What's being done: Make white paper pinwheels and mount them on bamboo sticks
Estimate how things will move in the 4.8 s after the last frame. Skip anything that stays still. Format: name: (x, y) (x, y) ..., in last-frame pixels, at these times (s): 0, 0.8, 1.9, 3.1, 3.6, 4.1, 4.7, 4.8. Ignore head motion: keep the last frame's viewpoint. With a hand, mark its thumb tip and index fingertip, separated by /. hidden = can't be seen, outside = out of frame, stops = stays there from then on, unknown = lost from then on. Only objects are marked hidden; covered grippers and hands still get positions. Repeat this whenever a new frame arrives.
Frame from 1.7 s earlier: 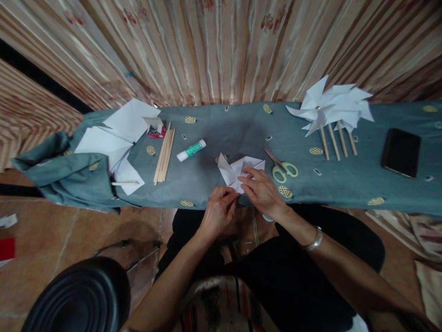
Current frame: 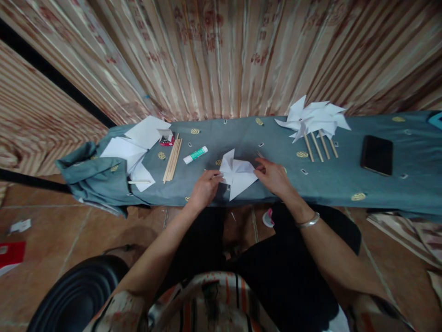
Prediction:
left hand: (217, 181)/(224, 180) (235, 194)/(238, 192) (236, 197)/(241, 188) (238, 197)/(243, 190) stops
right hand: (257, 170)/(254, 159) (257, 182)/(249, 177) (242, 181)/(241, 184) (241, 180)/(242, 184) (242, 181)/(242, 185) (241, 181)/(235, 180) stops

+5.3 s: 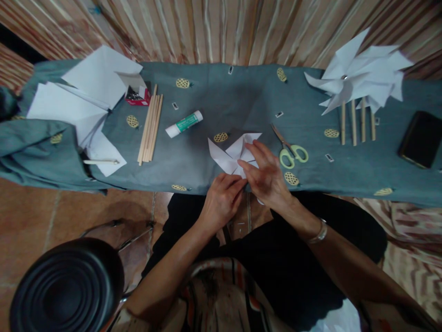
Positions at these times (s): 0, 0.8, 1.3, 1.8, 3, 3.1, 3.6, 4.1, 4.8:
white paper pinwheel: (238, 161) (238, 161) (238, 161) (238, 161) (234, 158) (236, 156) (232, 159) (227, 162) (238, 164)
left hand: (242, 190)/(249, 181) (233, 206)/(243, 191) (215, 225)/(224, 215) (215, 233)/(225, 224) (213, 183)/(213, 175) (216, 171)/(221, 171) (226, 155)/(233, 158) (234, 172)/(228, 162) (241, 174)/(234, 161)
right hand: (247, 169)/(234, 166) (252, 175)/(233, 164) (247, 175)/(233, 163) (250, 177)/(236, 162) (245, 172)/(234, 161) (247, 169)/(237, 159) (241, 175)/(232, 162) (227, 189)/(225, 164) (246, 174)/(246, 155)

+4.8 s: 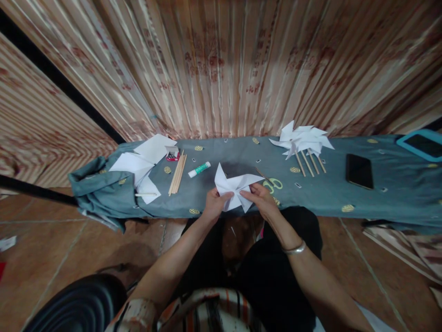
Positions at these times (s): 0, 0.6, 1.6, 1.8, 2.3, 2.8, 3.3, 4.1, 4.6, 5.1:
white paper pinwheel: (235, 191) (237, 192) (214, 187) (214, 187) (212, 189) (210, 192) (210, 192) (212, 184) stops
left hand: (236, 194)/(232, 188) (238, 194)/(235, 190) (210, 187)/(212, 184) (209, 187)/(211, 184) (207, 184)/(209, 181) (207, 182)/(209, 184) (207, 182)/(208, 184) (209, 182)/(208, 180) (211, 182)/(208, 179) (215, 184)/(210, 181)
right hand: (239, 193)/(240, 184) (236, 193)/(239, 188) (243, 186)/(241, 184) (227, 175)/(227, 175) (172, 154)/(172, 159) (170, 159)/(171, 159) (172, 155)/(172, 158) (246, 178)/(244, 179) (253, 181)/(248, 180) (247, 186)/(244, 186)

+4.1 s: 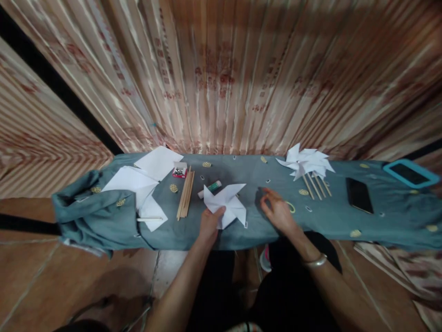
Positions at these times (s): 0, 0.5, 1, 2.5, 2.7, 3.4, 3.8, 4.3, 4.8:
white paper pinwheel: (226, 206) (226, 203) (229, 206) (235, 201) (234, 201) (234, 201) (235, 201) (237, 202) (252, 207)
small metal thumbtack: hidden (264, 198) (260, 205) (258, 209) (262, 205) (259, 207) (259, 208) (261, 208) (258, 216)
left hand: (228, 207)/(224, 202) (228, 206)/(223, 201) (233, 208)/(225, 204) (238, 204)/(230, 199) (238, 203)/(230, 199) (238, 203)/(231, 199) (238, 203)/(231, 199) (240, 205)/(234, 201) (254, 210)/(248, 205)
right hand: (262, 201)/(260, 202) (268, 203)/(261, 201) (261, 208)/(257, 207) (261, 210)/(258, 211) (264, 208)/(259, 208) (263, 209)/(257, 208) (263, 209)/(259, 209) (264, 211)/(260, 211) (261, 219)/(258, 219)

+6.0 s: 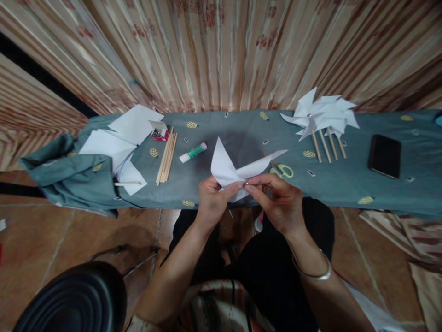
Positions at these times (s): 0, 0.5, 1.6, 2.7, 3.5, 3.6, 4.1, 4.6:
right hand: (247, 187)/(247, 186) (248, 190)/(246, 192) stops

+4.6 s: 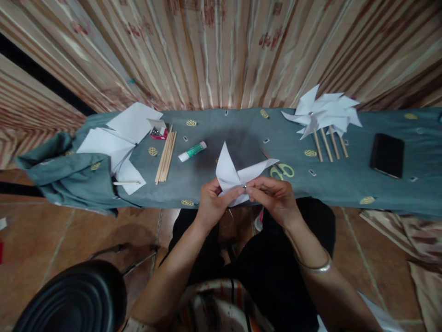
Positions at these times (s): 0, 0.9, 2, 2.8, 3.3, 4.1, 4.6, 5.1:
white paper pinwheel: (242, 184) (234, 184) (236, 185) (234, 184) (234, 185) (233, 188) stops
small metal thumbtack: (245, 188) (235, 187) (236, 186) (234, 185) (234, 187) (233, 190) stops
left hand: (245, 191)/(241, 183) (239, 191)/(234, 184) (240, 192)/(234, 182) (238, 191)/(232, 183) (238, 192)/(232, 184) (237, 192)/(231, 184) (238, 196)/(231, 187) (239, 198)/(232, 188)
right hand: (245, 190)/(247, 193) (257, 175)/(250, 170) (236, 189)/(236, 182) (235, 187)/(236, 183) (235, 189)/(234, 183) (234, 193)/(233, 184) (233, 193)/(231, 185) (233, 194)/(230, 187)

